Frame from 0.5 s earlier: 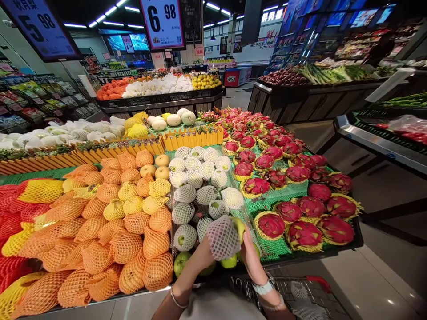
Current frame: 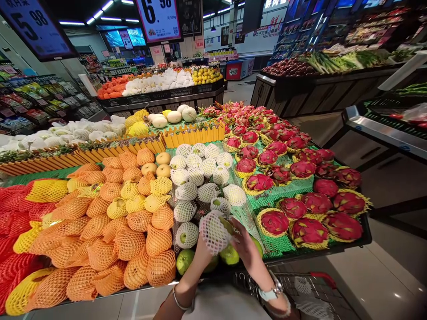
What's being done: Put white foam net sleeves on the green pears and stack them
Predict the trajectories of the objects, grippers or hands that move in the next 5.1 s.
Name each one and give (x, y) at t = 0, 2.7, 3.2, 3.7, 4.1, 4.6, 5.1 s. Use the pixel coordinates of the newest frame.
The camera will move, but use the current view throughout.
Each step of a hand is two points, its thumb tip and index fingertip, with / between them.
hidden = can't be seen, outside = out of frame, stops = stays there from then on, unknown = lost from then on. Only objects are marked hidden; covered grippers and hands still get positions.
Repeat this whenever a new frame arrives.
green pear: (222, 231) (215, 226) (220, 239) (221, 243) (225, 243) (208, 232) (220, 242)
white foam net sleeve: (215, 232) (215, 226) (222, 240) (223, 243) (227, 243) (208, 232) (220, 242)
left hand: (223, 233)/(215, 213) (217, 231)/(201, 214) (215, 241)/(216, 207) (228, 246)/(232, 237) (224, 246)/(233, 238) (195, 222)/(201, 217) (209, 228)/(213, 225)
right hand: (233, 238)/(232, 220) (233, 229)/(219, 217) (235, 228)/(221, 222) (225, 235)/(222, 235) (230, 231)/(224, 230) (218, 249)/(224, 220) (223, 237)/(221, 227)

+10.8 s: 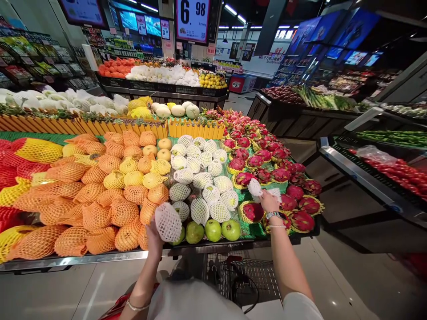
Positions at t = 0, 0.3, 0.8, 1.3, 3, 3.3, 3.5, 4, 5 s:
white foam net sleeve: (168, 222) (170, 224) (195, 232) (204, 249) (205, 257) (213, 250) (218, 245) (220, 243) (212, 244)
left hand: (146, 217)/(157, 212) (164, 223)/(161, 219) (189, 234)/(193, 226) (196, 246)/(202, 235) (203, 280)/(208, 243) (211, 271)/(210, 234) (208, 265)/(210, 247) (178, 239)/(171, 224) (182, 242)/(177, 221)
right hand: (259, 193)/(256, 191) (268, 201)/(260, 191) (216, 233)/(208, 235) unknown

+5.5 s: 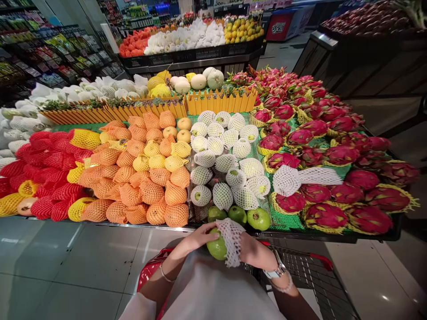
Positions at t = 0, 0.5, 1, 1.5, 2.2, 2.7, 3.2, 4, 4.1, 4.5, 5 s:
green pear: (218, 244) (217, 226) (215, 228) (223, 227) (217, 233) (212, 226) (208, 220) (191, 212) (191, 212) (194, 212) (196, 213)
white foam net sleeve: (230, 231) (227, 228) (229, 227) (226, 229) (218, 234) (211, 226) (208, 220) (191, 212) (191, 212) (194, 212) (196, 213)
left hand: (220, 236)/(225, 227) (218, 228)/(217, 213) (211, 226)/(217, 210) (209, 215)/(218, 205) (199, 229)/(216, 206) (197, 220)/(209, 212) (197, 211)/(201, 201) (196, 194)/(208, 188) stops

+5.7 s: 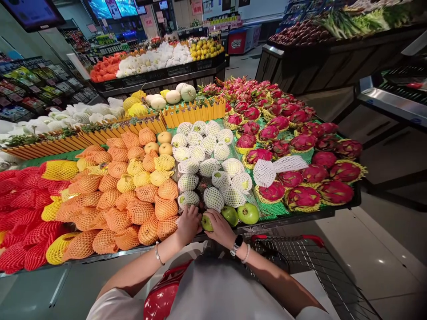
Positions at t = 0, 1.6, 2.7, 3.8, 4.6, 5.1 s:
white foam net sleeve: (265, 172) (235, 216) (226, 220) (225, 232) (205, 230) (206, 222)
left hand: (202, 226)/(202, 215) (222, 214)/(221, 207) (213, 230)/(210, 234) (219, 239)/(224, 232) (200, 223)/(208, 221) (205, 219)/(205, 214)
right hand: (207, 229)/(202, 216) (251, 214)/(246, 208) (240, 220)/(244, 220) (237, 240)/(229, 220) (216, 242)/(210, 226) (247, 214)/(251, 203)

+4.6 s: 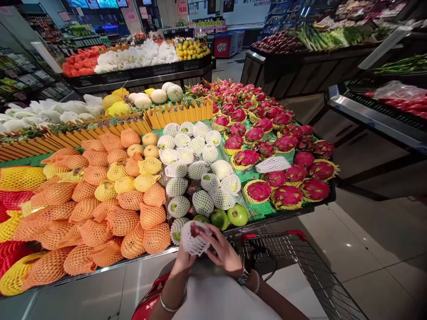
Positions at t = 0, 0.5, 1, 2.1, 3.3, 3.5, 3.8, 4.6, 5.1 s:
green pear: (238, 215) (237, 214) (243, 214) (229, 226) (228, 228) (228, 230) (227, 235) (223, 225) (224, 223)
white foam net sleeve: (195, 237) (195, 229) (200, 224) (219, 230) (227, 225) (227, 228) (226, 234) (223, 225) (224, 223)
left hand: (190, 230)/(198, 227) (194, 226)/(195, 220) (200, 229)/(196, 215) (222, 241)/(223, 213) (213, 226)/(213, 217) (213, 226)/(215, 221) (211, 217)/(210, 227) (209, 220)/(210, 216) (212, 232)/(214, 213)
right hand: (207, 248)/(200, 232) (237, 217)/(241, 205) (236, 221)/(248, 206) (231, 230)/(229, 213) (239, 225)/(236, 210) (239, 226)/(236, 211) (240, 226)/(231, 214) (238, 221)/(230, 217) (237, 219)/(230, 216)

